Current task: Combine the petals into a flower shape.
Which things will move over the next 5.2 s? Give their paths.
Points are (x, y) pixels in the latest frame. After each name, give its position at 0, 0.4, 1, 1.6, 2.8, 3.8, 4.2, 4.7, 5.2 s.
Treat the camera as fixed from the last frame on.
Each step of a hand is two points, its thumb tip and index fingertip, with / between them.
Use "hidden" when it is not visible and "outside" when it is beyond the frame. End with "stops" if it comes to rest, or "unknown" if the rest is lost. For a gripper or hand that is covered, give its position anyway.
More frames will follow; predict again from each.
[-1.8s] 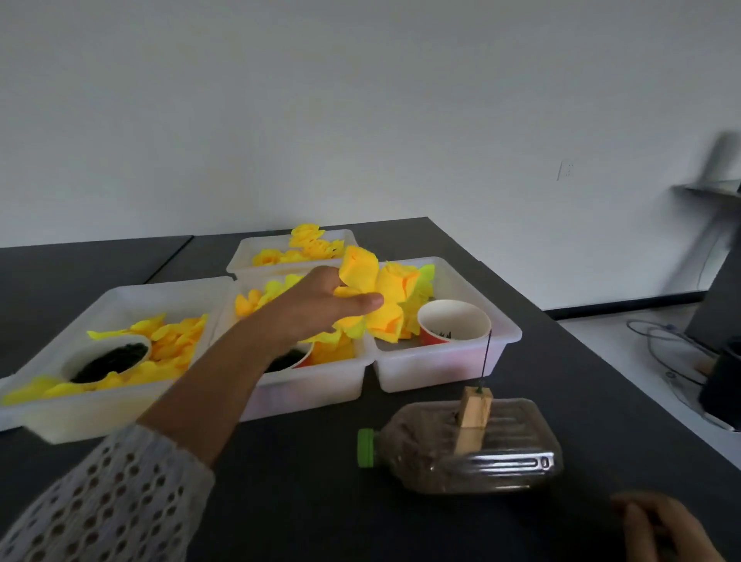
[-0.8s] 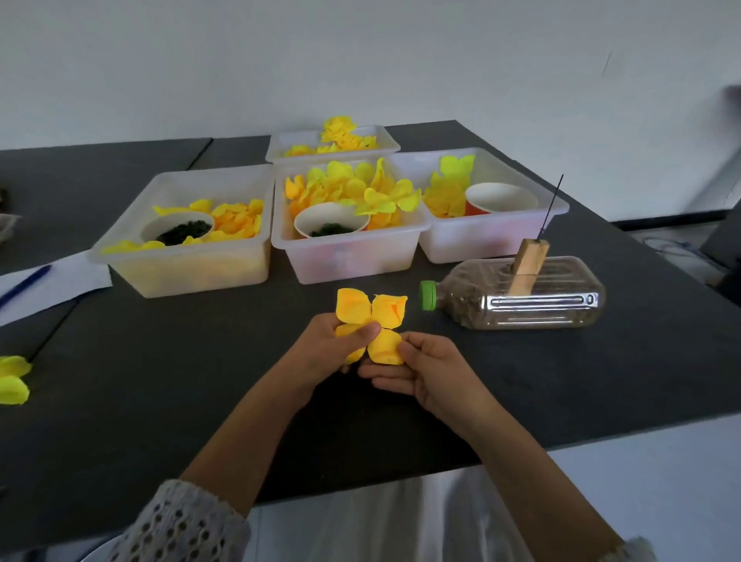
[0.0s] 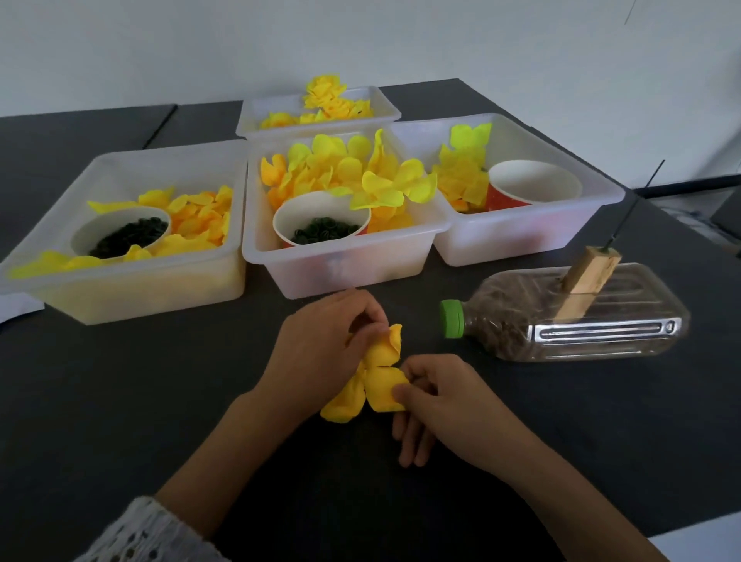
stack of yellow fabric petals: (368, 377) (371, 374) (379, 387) (403, 389) (384, 364) (374, 358) (369, 346) (364, 353) (364, 353)
left hand: (386, 324)/(388, 326) (374, 318)/(380, 322) (380, 331)/(386, 333) (409, 356)/(405, 362) (367, 313)/(374, 324) (384, 365)/(389, 327) (382, 347)/(377, 304) (371, 348)/(386, 320) (374, 334)/(378, 326)
right hand: (392, 386)/(388, 402) (397, 385)/(393, 401) (377, 361)/(372, 331) (408, 352)/(396, 338) (399, 361)/(402, 362) (395, 347)/(381, 343) (386, 343)/(386, 342) (383, 347)/(374, 321) (384, 336)/(381, 325)

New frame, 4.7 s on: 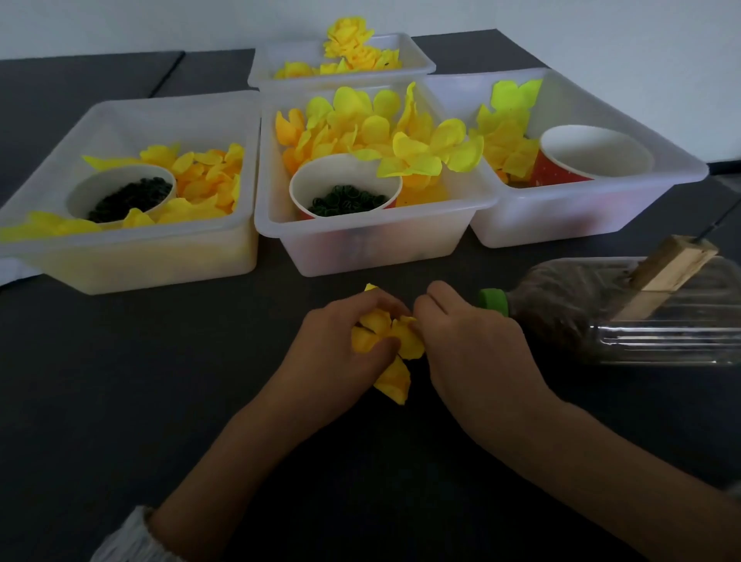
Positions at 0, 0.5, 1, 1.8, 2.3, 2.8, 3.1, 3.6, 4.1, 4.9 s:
stack of yellow fabric petals: (389, 344) (389, 345) (379, 334) (379, 335) (383, 358) (384, 344) (387, 348) (398, 329) (403, 337) (402, 336)
left hand: (397, 339)/(417, 310) (401, 324)/(406, 316) (399, 316)/(396, 304) (370, 294)/(382, 305) (400, 323)/(399, 320) (387, 315)/(390, 309) (390, 316)/(391, 311) (385, 303)/(385, 275) (397, 311)/(400, 326) (377, 305)/(375, 326)
right hand: (410, 339)/(402, 308) (413, 327)/(410, 315) (410, 360)/(411, 332) (397, 317)/(400, 311) (411, 319)/(403, 327) (414, 307)/(404, 324) (420, 305)/(411, 318) (424, 308)/(419, 318) (416, 318)/(414, 321) (455, 304)/(441, 319)

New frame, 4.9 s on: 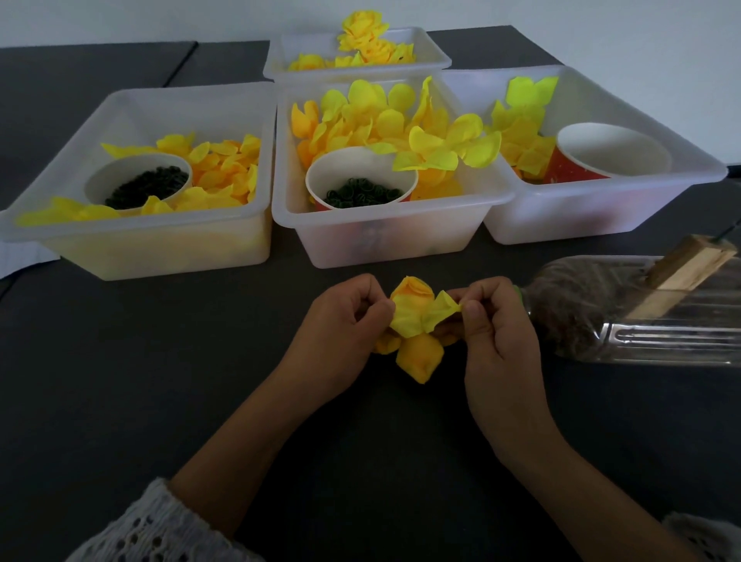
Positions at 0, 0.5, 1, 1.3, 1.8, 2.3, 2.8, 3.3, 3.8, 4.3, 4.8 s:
stack of yellow fabric petals: (416, 328) (405, 332) (393, 333) (394, 330) (396, 331) (381, 311) (372, 318) (391, 318) (401, 326) (395, 325) (381, 364)
left hand: (391, 297)/(388, 317) (383, 300)/(373, 319) (387, 291)/(386, 314) (369, 279)/(389, 295) (399, 315)/(400, 301) (376, 299)/(379, 300) (380, 296)/(388, 273) (387, 298)/(396, 299) (413, 316)/(412, 301) (408, 310)/(404, 312) (396, 349)/(389, 353)
right hand: (469, 298)/(455, 312) (464, 297)/(450, 313) (424, 341)/(415, 326) (414, 340)/(405, 291) (403, 345)/(415, 299) (420, 323)/(400, 335) (429, 312)/(399, 310) (410, 340)/(414, 331) (433, 308)/(425, 334) (421, 308)/(433, 338) (420, 348)/(425, 380)

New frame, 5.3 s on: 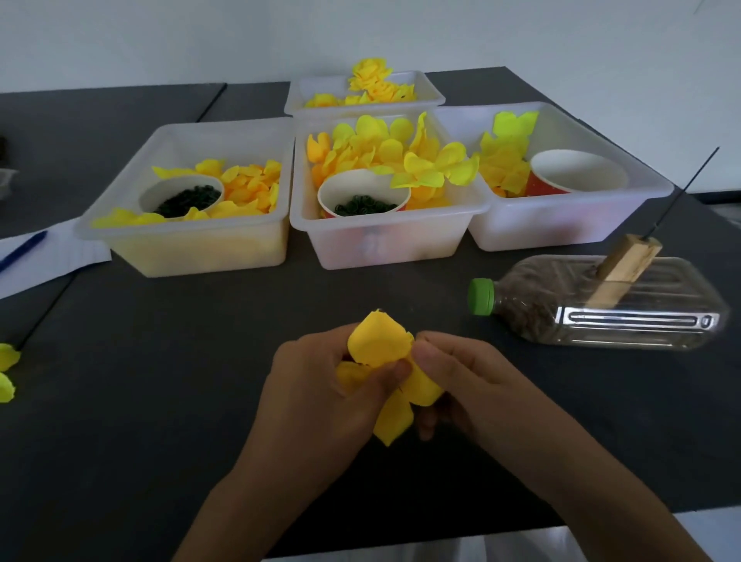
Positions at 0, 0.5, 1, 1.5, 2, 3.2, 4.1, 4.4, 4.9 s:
stack of yellow fabric petals: (389, 371) (424, 407) (421, 416) (433, 425) (424, 393) (435, 439) (439, 440) (435, 433) (431, 424)
left hand: (412, 350)/(404, 361) (456, 383)/(440, 395) (448, 391)/(437, 400) (450, 413)/(458, 406) (454, 397)/(420, 354) (463, 397)/(437, 432) (460, 429)/(446, 427) (454, 418)/(444, 433) (446, 407)/(434, 442)
right hand: (408, 340)/(400, 387) (439, 375)/(463, 395) (438, 369)/(450, 413) (479, 404)/(438, 445) (470, 411)/(465, 406) (459, 390)/(488, 435) (495, 397)/(471, 435) (466, 430)/(497, 446) (446, 404)/(458, 444)

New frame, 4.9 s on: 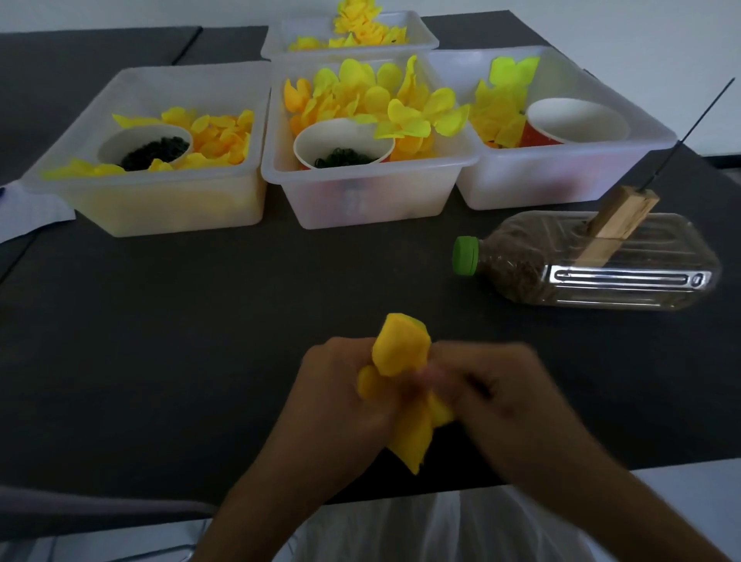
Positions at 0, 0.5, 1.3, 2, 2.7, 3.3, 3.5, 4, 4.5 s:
stack of yellow fabric petals: (404, 385) (410, 387) (444, 393) (471, 386) (454, 346) (550, 331) (544, 326) (517, 317) (518, 353)
yellow four-lobed petal layer: hidden hidden hidden (311, 272) (429, 100) hidden hidden hidden hidden
yellow four-lobed petal layer: hidden hidden hidden hidden hidden hidden hidden (483, 281) (485, 123)
left hand: (420, 367)/(407, 403) (430, 372)/(412, 391) (446, 377)/(449, 339) (295, 269)/(305, 266) (391, 91)/(404, 77) (537, 79)/(544, 70) (597, 241)/(583, 252) (507, 275)/(507, 268) (481, 118)/(486, 115)
right hand: (419, 364)/(432, 405) (429, 386)/(430, 404) (469, 358)/(441, 387) (493, 373)/(506, 416) (472, 370)/(455, 362) (549, 308)/(526, 320) (534, 292)/(522, 309) (544, 279)/(512, 329) (529, 336)/(516, 350)

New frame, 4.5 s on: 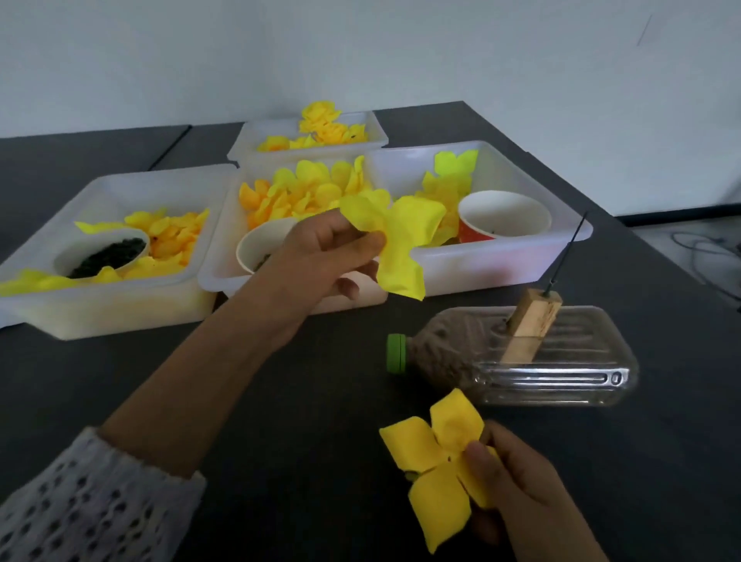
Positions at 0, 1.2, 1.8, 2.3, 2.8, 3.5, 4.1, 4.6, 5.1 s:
stack of yellow fabric petals: (446, 463) (440, 450) (438, 453) (422, 447) (438, 468) (447, 448) (448, 492) (453, 478) (466, 464)
yellow four-lobed petal layer: (396, 235) (435, 213) (435, 213) (435, 213) (435, 213) hidden hidden hidden hidden
yellow four-lobed petal layer: hidden hidden hidden hidden (405, 338) (433, 217) (433, 217) hidden hidden
yellow four-lobed petal layer: hidden hidden hidden hidden hidden hidden hidden (416, 228) (439, 216)
left hand: (381, 239)/(390, 233) (419, 137)/(402, 160) (501, 345)/(514, 344) (433, 452)/(442, 413) (390, 331)/(396, 331) (429, 189)/(429, 173) (474, 445)/(456, 437) (413, 214)/(403, 227) (454, 182)/(454, 175)
right hand: (455, 443)/(445, 459) (454, 475)/(433, 438) (458, 489)/(436, 453) (444, 436)/(432, 469) (455, 456)/(433, 467) (447, 474)/(439, 466) (462, 432)/(438, 482) (470, 446)/(480, 497) (476, 469)/(460, 452)

